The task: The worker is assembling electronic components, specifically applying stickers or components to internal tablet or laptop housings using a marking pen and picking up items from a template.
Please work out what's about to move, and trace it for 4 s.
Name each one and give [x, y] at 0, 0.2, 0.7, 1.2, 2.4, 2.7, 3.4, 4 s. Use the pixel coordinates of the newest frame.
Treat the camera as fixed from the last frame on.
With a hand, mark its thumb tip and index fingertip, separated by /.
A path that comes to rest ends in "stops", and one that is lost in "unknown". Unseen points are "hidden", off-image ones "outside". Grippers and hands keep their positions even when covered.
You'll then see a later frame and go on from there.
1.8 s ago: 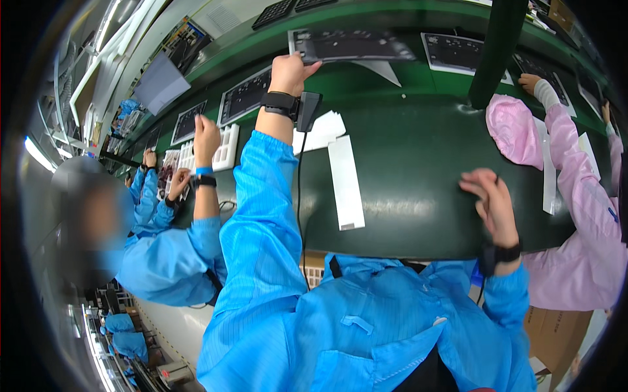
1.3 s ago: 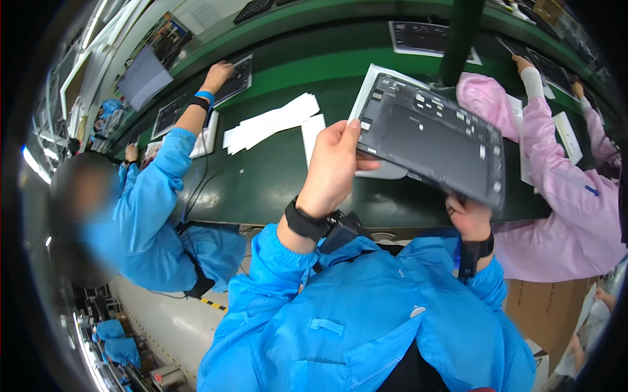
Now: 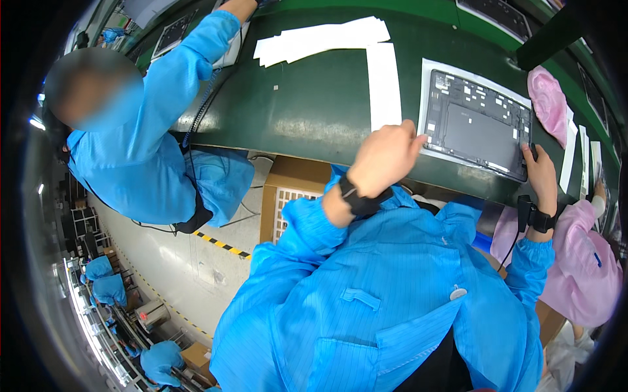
black tweezers: hidden hidden [432, 136] [430, 135] [463, 136] [461, 136] [474, 136] [421, 135]
left hand: [418, 136]/[406, 140] [367, 132]/[368, 126] [395, 153]/[400, 120] [397, 155]/[402, 121] [423, 150]/[429, 132] [423, 149]/[431, 132] [407, 144]/[409, 117] [383, 147]/[388, 122]
right hand: [525, 144]/[532, 151] [540, 155]/[546, 154] [417, 130]/[420, 134] [417, 131]/[420, 138] [455, 124]/[453, 123] [453, 126]/[450, 125] [471, 122]/[466, 129] [414, 125]/[411, 134]

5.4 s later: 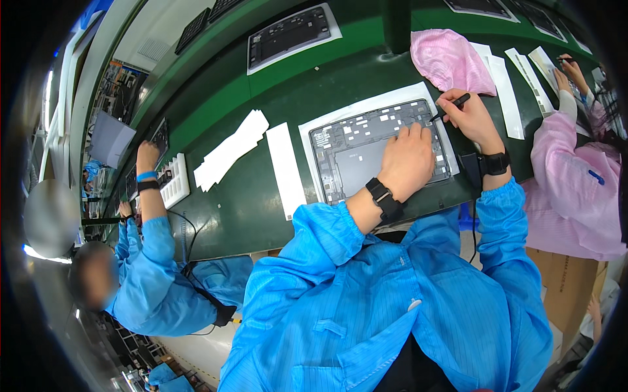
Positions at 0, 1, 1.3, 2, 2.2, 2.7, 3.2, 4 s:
black tweezers: [450, 107] [482, 108] [461, 103] [452, 109] [450, 108] [444, 104] [490, 121] [315, 202]
left hand: [431, 157]/[423, 143] [438, 149]/[432, 134] [415, 142]/[411, 140] [431, 145]/[425, 123] [431, 147]/[425, 124] [431, 148]/[426, 124] [423, 149]/[418, 122] [316, 223]/[296, 189]
right hand: [441, 103]/[439, 103] [480, 95]/[476, 105] [456, 93]/[452, 96] [442, 104]/[441, 105] [440, 104]/[440, 105] [435, 103]/[436, 102] [496, 103]/[485, 109] [304, 196]/[315, 203]

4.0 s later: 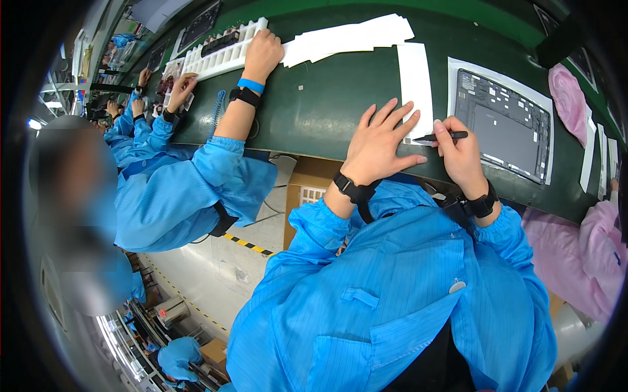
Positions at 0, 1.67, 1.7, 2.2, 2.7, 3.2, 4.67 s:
dark tablet housing on white sheet: [501, 123] [501, 123] [501, 123] [501, 123] [500, 122] [478, 39] [527, 12]
black tweezers: [441, 136] [556, 170] [556, 169] [557, 169] [547, 160] hidden hidden
left hand: [421, 158]/[420, 113] [524, 196]/[536, 175] [523, 196]/[535, 174] [529, 195]/[531, 171] [446, 107]/[433, 104] outside outside
right hand: [435, 124]/[436, 138] [557, 160]/[552, 159] [556, 160]/[552, 159] [561, 158]/[557, 159] [546, 155]/[549, 164] [534, 153]/[538, 161] [533, 168]/[536, 171]

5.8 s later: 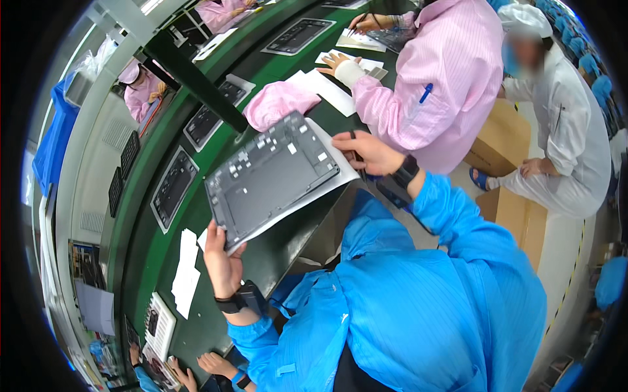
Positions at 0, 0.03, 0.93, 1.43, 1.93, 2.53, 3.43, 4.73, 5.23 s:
dark tablet housing on white sheet: [273, 179] [276, 183] [280, 198] stops
black tweezers: [353, 147] [350, 144] [337, 153] [313, 152] [268, 151] [294, 211] [244, 232] [250, 210] [262, 218]
strip of gray stickers: hidden hidden [82, 87] [78, 64] [131, 168] [242, 271] [265, 285] [263, 282] [248, 286]
left hand: [218, 228]/[220, 216] [222, 230]/[223, 219] [78, 73]/[75, 71] [77, 66]/[77, 65] [61, 159]/[63, 155] [264, 289]/[256, 283] [277, 275]/[249, 260] [272, 272]/[249, 257] [258, 259]/[246, 248]
right hand: [335, 143]/[331, 147] [333, 143]/[330, 147] [330, 160]/[334, 157] [314, 148]/[319, 144] [249, 120]/[259, 148] [287, 211]/[292, 215] [237, 237]/[243, 237] [242, 212]/[243, 212] [253, 220]/[256, 221]

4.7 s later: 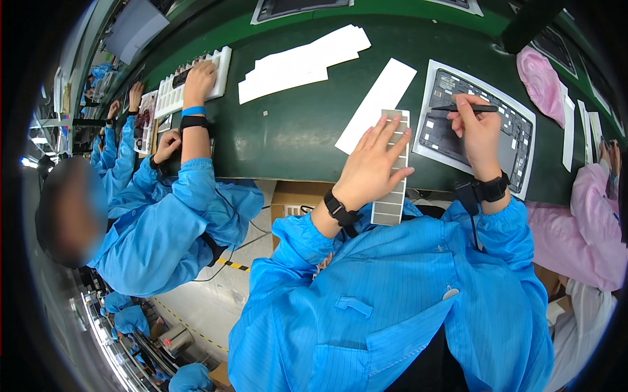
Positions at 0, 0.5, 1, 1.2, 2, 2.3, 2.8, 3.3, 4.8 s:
black tweezers: [465, 108] [460, 124] [459, 123] [460, 124] [476, 121] [480, 121] [473, 109] [419, 109] [539, 176]
strip of gray stickers: [391, 167] [374, 152] [375, 152] [376, 153] [378, 154] [378, 154] [383, 171] [383, 173] [362, 116]
left hand: [409, 169]/[409, 132] [414, 144]/[418, 123] [417, 147]/[421, 125] [417, 148]/[421, 126] [432, 158]/[429, 126] [428, 152]/[428, 122] [382, 160]/[378, 126] [387, 167]/[394, 133] [503, 193]/[510, 179]
right hand: [460, 99]/[453, 97] [453, 115]/[449, 115] [451, 116]/[447, 118] [451, 117]/[448, 118] [473, 112]/[466, 113] [480, 111]/[472, 116] [476, 96]/[467, 103] [409, 104]/[408, 108] [539, 167]/[535, 162]

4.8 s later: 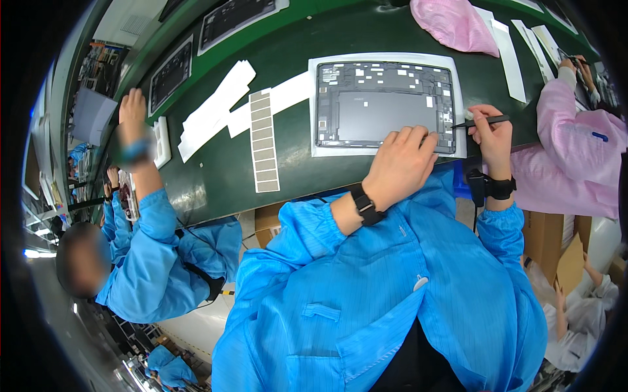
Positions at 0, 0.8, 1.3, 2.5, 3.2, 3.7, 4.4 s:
black tweezers: [481, 122] [477, 127] [477, 126] [294, 74] [296, 74] [448, 42] [468, 85]
strip of gray stickers: [263, 141] [263, 141] [263, 141] [287, 143] [293, 141] [280, 146] [278, 140]
left hand: [431, 158]/[433, 140] [441, 157]/[442, 131] [444, 156]/[448, 129] [303, 136]/[283, 109] [298, 133]/[285, 109] [289, 131]/[276, 106] [429, 116]/[424, 97]
right hand: [476, 112]/[471, 108] [471, 118]/[465, 116] [471, 119]/[466, 117] [283, 69]/[290, 78] [286, 72]/[293, 78] [443, 32]/[437, 33] [464, 78]/[459, 81]

